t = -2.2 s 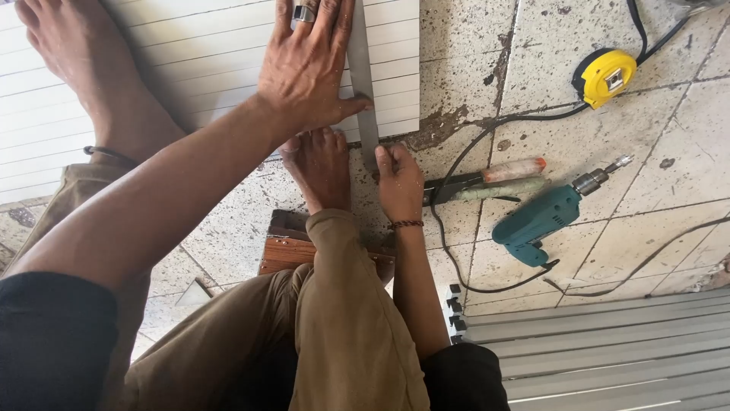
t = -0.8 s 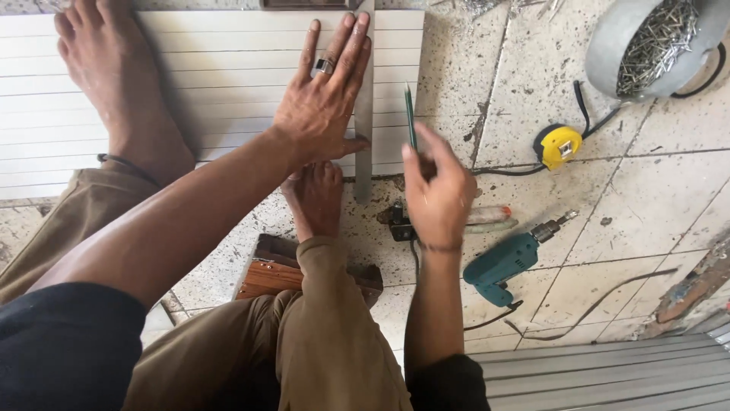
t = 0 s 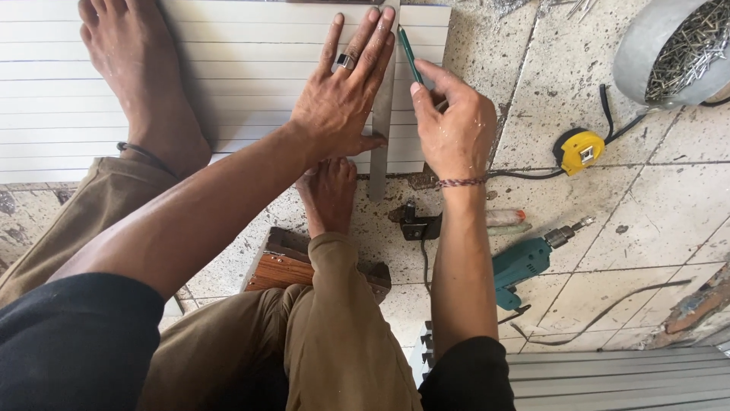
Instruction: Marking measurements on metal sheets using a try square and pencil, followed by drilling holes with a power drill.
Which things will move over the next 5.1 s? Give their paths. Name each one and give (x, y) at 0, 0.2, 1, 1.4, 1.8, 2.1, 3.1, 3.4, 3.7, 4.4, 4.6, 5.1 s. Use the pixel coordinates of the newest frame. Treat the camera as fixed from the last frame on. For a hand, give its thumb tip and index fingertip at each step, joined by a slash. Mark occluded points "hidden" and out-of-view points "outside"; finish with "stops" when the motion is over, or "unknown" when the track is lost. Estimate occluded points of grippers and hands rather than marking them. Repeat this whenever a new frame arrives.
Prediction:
metal try square: (384, 91) (383, 94) (383, 92) (381, 95) (380, 92) (380, 95) (381, 93) (357, 102) (266, 230) outside outside outside
green pencil: (411, 59) (410, 74) (455, 173) (437, 79) (430, 79) (425, 104) (403, 200) (381, 195) (361, 309) outside outside outside
left hand: (385, 144)/(394, 34) (385, 144)/(395, 35) (386, 149)/(397, 35) (383, 145)/(393, 34) (383, 141)/(392, 32) (383, 142)/(391, 37) (384, 149)/(392, 40) (356, 156)/(345, 49) (198, 283)/(179, 210) outside outside outside
right hand: (417, 90)/(421, 65) (414, 102)/(418, 80) (457, 187)/(440, 164) (434, 65)/(431, 46) (415, 74)/(416, 53) (412, 103)/(411, 82) (383, 187)/(385, 196) (369, 190)/(379, 183) (314, 281)/(321, 282) outside outside outside

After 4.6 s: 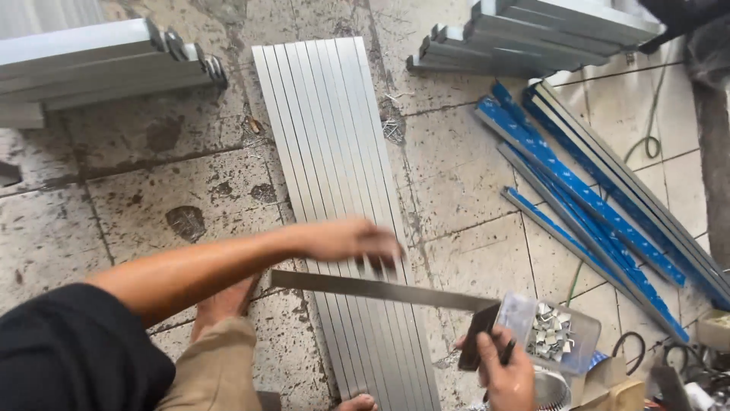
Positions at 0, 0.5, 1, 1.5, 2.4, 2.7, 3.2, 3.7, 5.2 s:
metal try square: (394, 292) (322, 77) (337, 133) (341, 175) (321, 106) (325, 106) (319, 100) (318, 97) (341, 121)
green pencil: (502, 349) (391, 113) (380, 162) (404, 190) (386, 107) (386, 115) (391, 138) (347, 176) (300, 182)
left hand: (398, 248)/(402, 263) (272, 150)/(272, 147) (284, 214)/(286, 215) (288, 244)/(292, 243) (273, 120)/(283, 107) (275, 117)/(286, 108) (270, 115)/(283, 107) (269, 109)/(283, 104) (263, 212)/(247, 188)
right hand: (484, 335)/(475, 333) (376, 91)/(379, 98) (373, 142)/(376, 148) (393, 173)/(392, 179) (368, 109)/(366, 107) (372, 113)/(371, 111) (380, 130)/(384, 132) (337, 168)/(340, 169) (287, 177)/(295, 147)

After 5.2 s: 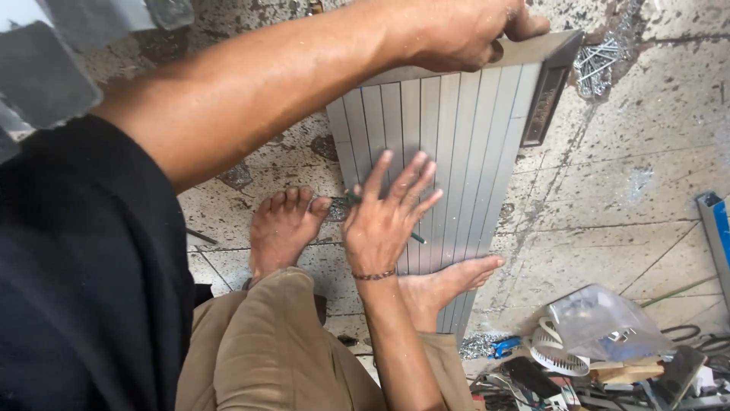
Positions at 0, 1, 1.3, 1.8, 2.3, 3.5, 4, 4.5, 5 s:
metal try square: (490, 59) (477, 67) (477, 64) (489, 81) (434, 70) (426, 74) (422, 77) (417, 80) (444, 74)
green pencil: (382, 217) (369, 213) (363, 215) (411, 220) (441, 238) (379, 284) (375, 270) (377, 282) (353, 282)
set of aluminium strips: (433, 217) (427, 219) (427, 215) (430, 206) (441, 209) (419, 224) (411, 227) (426, 233) (424, 220)
left hand: (324, 207)/(304, 180) (326, 205)/(305, 200) (328, 209)/(307, 188) (322, 224)/(350, 202) (507, 80)/(524, 77) (489, 57)/(479, 63) unknown
right hand: (364, 184)/(387, 149) (335, 176)/(354, 174) (339, 182)/(348, 192) (408, 197)/(414, 187) (421, 227)/(470, 207) (380, 268)/(357, 267) (378, 253)/(368, 258) (375, 262)/(376, 268) (370, 258)/(366, 260)

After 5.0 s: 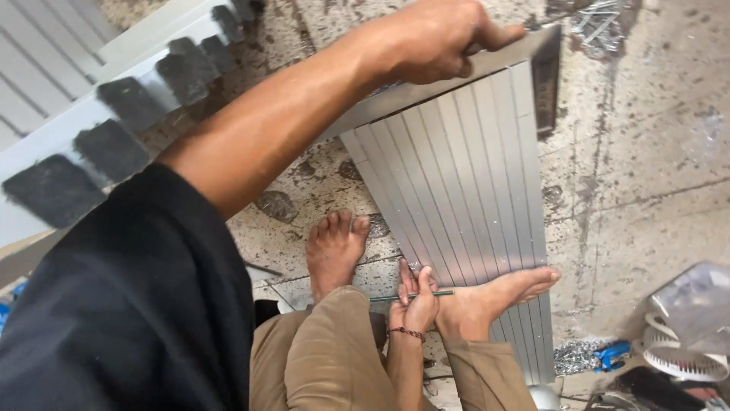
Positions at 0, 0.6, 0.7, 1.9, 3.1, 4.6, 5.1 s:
metal try square: (445, 82) (447, 76) (448, 77) (458, 73) (454, 78) (458, 87) (444, 93)
green pencil: (413, 296) (411, 295) (409, 295) (414, 294) (415, 302) (404, 261) (386, 261)
left hand: (462, 65)/(521, 34) (469, 61)/(522, 30) (472, 58)/(529, 30) (470, 62)/(533, 30) (474, 52)/(525, 35) (472, 75)/(525, 31) unknown
right hand: (426, 270)/(422, 272) (426, 268)/(421, 272) (425, 269)/(419, 272) (416, 244)/(410, 244) (439, 253)/(429, 250) (409, 247)/(462, 241) (388, 247)/(433, 232)

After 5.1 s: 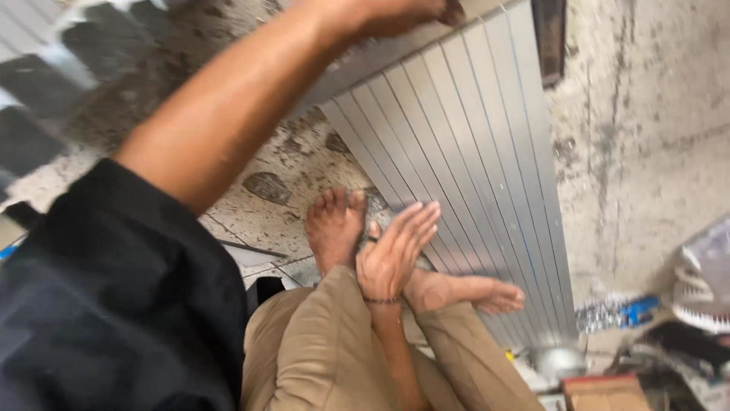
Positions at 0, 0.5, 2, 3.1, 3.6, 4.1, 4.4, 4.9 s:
metal try square: (417, 46) (398, 54) (415, 51) (432, 50) (395, 73) outside hidden hidden
green pencil: (372, 239) (377, 245) (458, 261) (565, 127) (677, 292) (449, 384) (461, 363) (503, 342)
set of aluminium strips: (473, 194) (465, 198) (457, 220) stops
right hand: (373, 224)/(420, 205) (384, 226)/(426, 206) (481, 230)/(484, 205) (562, 103)/(571, 98) (660, 295)/(663, 278) (455, 377)/(451, 371) (450, 325)/(479, 325) (470, 299)/(524, 296)

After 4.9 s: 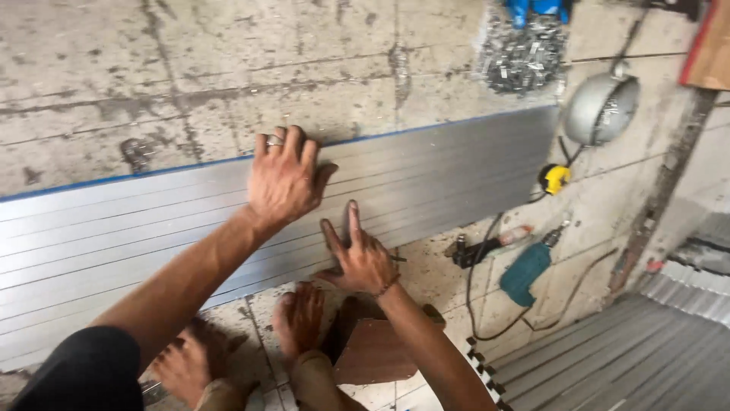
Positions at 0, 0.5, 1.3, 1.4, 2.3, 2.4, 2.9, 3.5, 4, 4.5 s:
green pencil: (386, 256) (371, 283) (574, 148) (563, 124) (581, 118) (575, 120) (591, 117) (595, 99) (579, 141) (432, 168)
aluminium strip with blue film: (285, 160) (285, 160) (263, 159) (278, 164) (310, 151) (310, 156) (275, 228) (277, 164) (282, 152) (244, 194)
left hand: (328, 170)/(306, 153) (315, 182)/(296, 166) (294, 171)/(258, 158) (296, 170)/(270, 148) (264, 140)/(268, 127) (275, 140)/(279, 129) (329, 309)/(329, 296) (283, 237)/(288, 231) (297, 143)/(299, 137) (280, 195)/(277, 183)
right hand: (312, 275)/(321, 222) (291, 300)/(308, 237) (563, 146)/(554, 145) (557, 118)/(542, 132) (579, 101)/(571, 99) (578, 99)/(570, 98) (584, 111)/(571, 113) (594, 84)/(578, 87) (579, 129)/(565, 128) (422, 160)/(422, 150)

